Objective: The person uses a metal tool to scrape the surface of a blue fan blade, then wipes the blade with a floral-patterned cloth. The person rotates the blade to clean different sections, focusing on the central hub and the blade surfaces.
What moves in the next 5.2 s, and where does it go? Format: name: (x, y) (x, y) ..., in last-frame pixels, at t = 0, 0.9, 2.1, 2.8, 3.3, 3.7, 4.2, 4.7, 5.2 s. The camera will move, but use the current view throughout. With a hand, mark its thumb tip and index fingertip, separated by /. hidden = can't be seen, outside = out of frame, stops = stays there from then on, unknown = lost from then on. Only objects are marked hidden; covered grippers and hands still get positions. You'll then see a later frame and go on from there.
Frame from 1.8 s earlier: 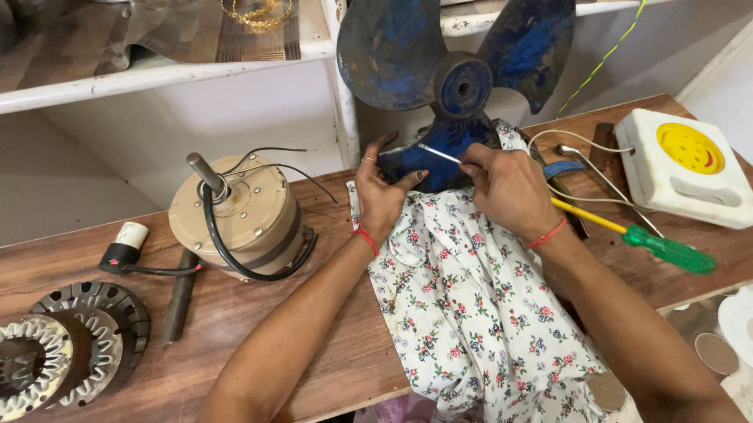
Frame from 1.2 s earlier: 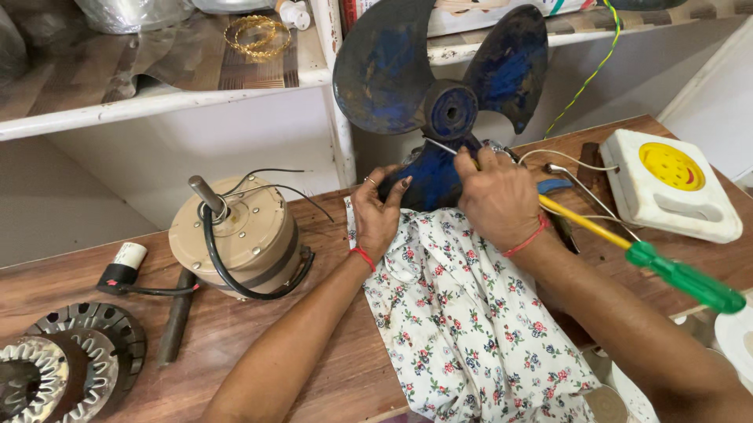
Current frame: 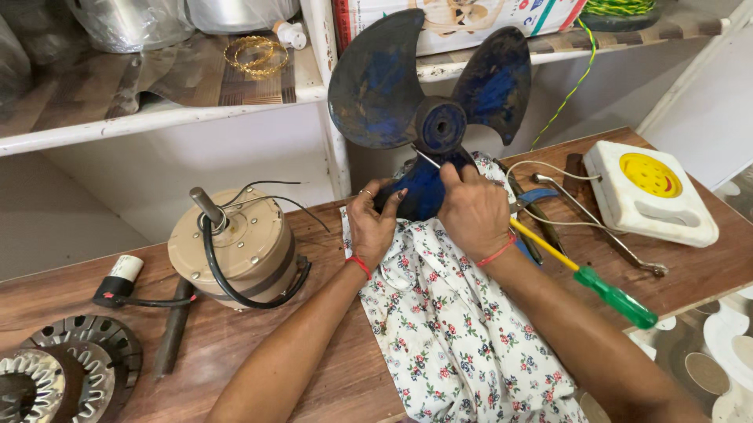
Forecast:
green-handled yellow screwdriver: (549, 250) (542, 245) (569, 219) (593, 192) (602, 197) (544, 245) (554, 253) (591, 197) (614, 205)
left hand: (402, 192)/(396, 186) (402, 190)/(389, 192) (390, 170)/(370, 163) (449, 167)/(420, 148) (448, 170)/(413, 144) (432, 173)/(414, 138) (444, 170)/(414, 137) (449, 174)/(413, 148) (445, 161)/(413, 143)
right hand: (452, 189)/(450, 185) (459, 182)/(455, 170) (494, 153)/(494, 137) (494, 118)/(490, 106) (468, 155)/(466, 141) (444, 172)/(453, 141) (452, 181)/(451, 173) (516, 132)/(517, 127) (503, 143)/(511, 141)

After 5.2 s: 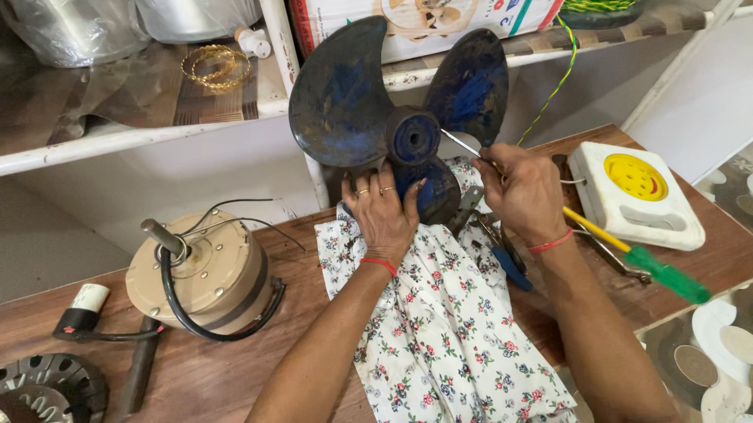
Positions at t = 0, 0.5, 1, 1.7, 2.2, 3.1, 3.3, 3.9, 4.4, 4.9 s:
green-handled yellow screwdriver: (588, 226) (607, 219) (598, 221) (598, 232) (593, 238) (548, 257) (529, 264) (552, 245) (531, 246) (560, 240)
left hand: (419, 180)/(387, 162) (418, 181)/(389, 164) (416, 181)/(387, 165) (417, 181)/(386, 164) (415, 181)/(385, 167) (396, 196)/(367, 194) (388, 205)/(369, 200) stops
right hand: (475, 163)/(483, 161) (480, 177)/(488, 175) (478, 173)/(483, 173) (469, 185)/(473, 183) (476, 180)/(481, 177) (437, 197)/(443, 199) (429, 202)/(442, 204) (444, 193)/(453, 191) (441, 193)/(449, 193) (453, 192)/(463, 195)

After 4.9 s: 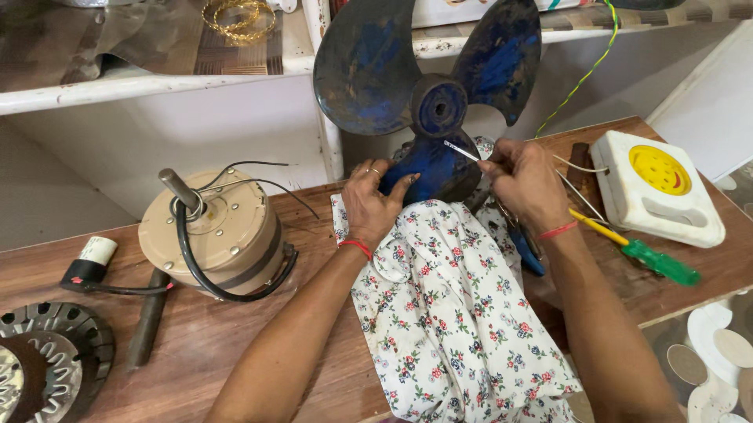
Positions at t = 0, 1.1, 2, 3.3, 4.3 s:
green-handled yellow screwdriver: (588, 222) (618, 229) (590, 233) stops
left hand: (414, 177)/(392, 171) (407, 165)/(392, 168) (447, 263)/(454, 251) (466, 247)/(485, 249) (422, 239)/(433, 228)
right hand: (480, 166)/(489, 170) (532, 183)/(540, 189) (479, 326)/(466, 260) (475, 196)/(483, 232) (421, 236)/(436, 216)

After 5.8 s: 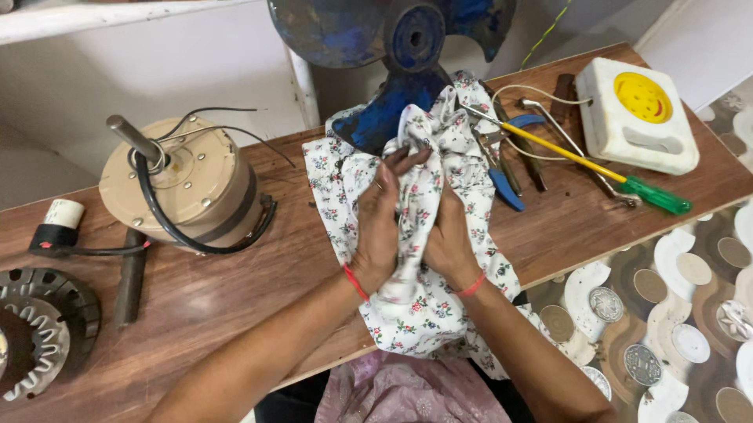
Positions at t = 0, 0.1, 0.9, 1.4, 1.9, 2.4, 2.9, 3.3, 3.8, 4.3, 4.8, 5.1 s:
blue three-blade fan propeller: (416, 39) (416, 39) (416, 39) (416, 39) (416, 39) (416, 39) (419, 38) outside outside (403, 51) stops
white floral cloth: (418, 235) (419, 231) (406, 239) (424, 252) (418, 246) (405, 257) (401, 259) (401, 259) (401, 259) (401, 259) (412, 258) (405, 252)
dark brown sandpaper piece: (561, 95) (561, 95) (561, 95) (562, 85) (563, 78) (565, 55) (469, 65) (517, 42) (527, 42) (431, 82) (397, 114) (405, 111)
left hand: (383, 167)/(423, 160) (396, 190)/(399, 150) (385, 169)/(382, 199) (431, 214)/(417, 192) (449, 228)/(412, 211) (389, 164)/(374, 145) (372, 123)/(345, 113) (351, 83)/(336, 102) (363, 88)/(355, 108) (367, 135)/(322, 101) (391, 197)/(373, 204) (375, 180)/(317, 152)
right hand: (410, 202)/(407, 183) (412, 205)/(411, 178) (404, 224)/(416, 217) (530, 80)/(543, 83) (531, 98)/(559, 87) (558, 61)/(560, 53) (465, 63)/(471, 57) (513, 47)/(517, 43) (519, 40)/(528, 41) (437, 90)/(435, 78) (399, 134)/(400, 112) (409, 133)/(402, 110)

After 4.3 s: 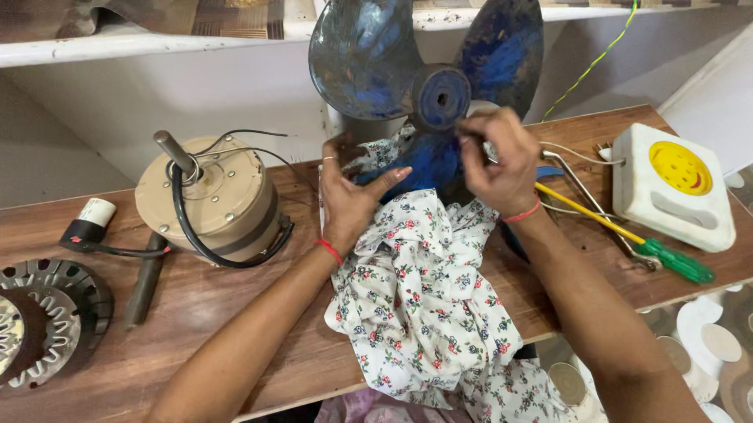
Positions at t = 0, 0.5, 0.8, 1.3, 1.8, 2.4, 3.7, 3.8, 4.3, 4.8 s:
dark brown sandpaper piece: (468, 129) (432, 156) (439, 152) (438, 174) (454, 151) (436, 168) (436, 167) (417, 183) (428, 180) (436, 177)
left hand: (401, 170)/(362, 136) (416, 229)/(397, 234) (402, 212)/(350, 181) (403, 207)/(367, 188) (402, 207)/(366, 190) (404, 209)/(368, 186) (404, 207)/(371, 187) (403, 207)/(370, 188) (401, 201)/(369, 187) (398, 197)/(370, 186)
right hand: (470, 134)/(469, 123) (430, 171)/(433, 151) (439, 170)/(435, 150) (438, 184)/(437, 174) (449, 187)/(433, 166) (448, 190)/(435, 163) (445, 192)/(430, 170) (441, 196)/(427, 176) (447, 198)/(431, 174) (450, 190)/(438, 173)

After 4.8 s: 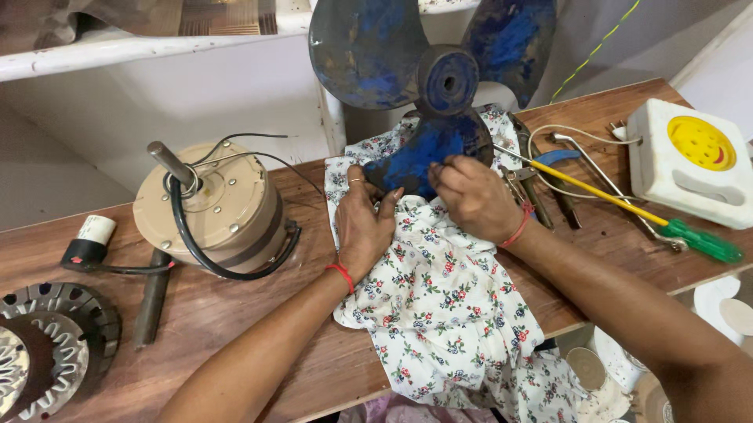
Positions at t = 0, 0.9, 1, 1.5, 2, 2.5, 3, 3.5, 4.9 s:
dark brown sandpaper piece: (438, 169) (447, 155) (454, 150) (447, 144) (429, 139) (415, 133) (415, 136) (425, 132) (411, 138)
left hand: (399, 191)/(369, 182) (395, 192)/(367, 182) (396, 192)/(368, 182) (399, 190)/(369, 181) (404, 183)/(372, 156) (405, 183)/(372, 178) (406, 185)/(375, 173) (409, 185)/(374, 176) (409, 187)/(376, 180)
right hand: (452, 182)/(439, 164) (455, 184)/(442, 160) (457, 183)/(444, 158) (449, 163)/(436, 138) (429, 140)/(428, 137) (421, 147)/(415, 139) (418, 150)/(411, 142) (429, 146)/(423, 138) (421, 155)/(414, 145)

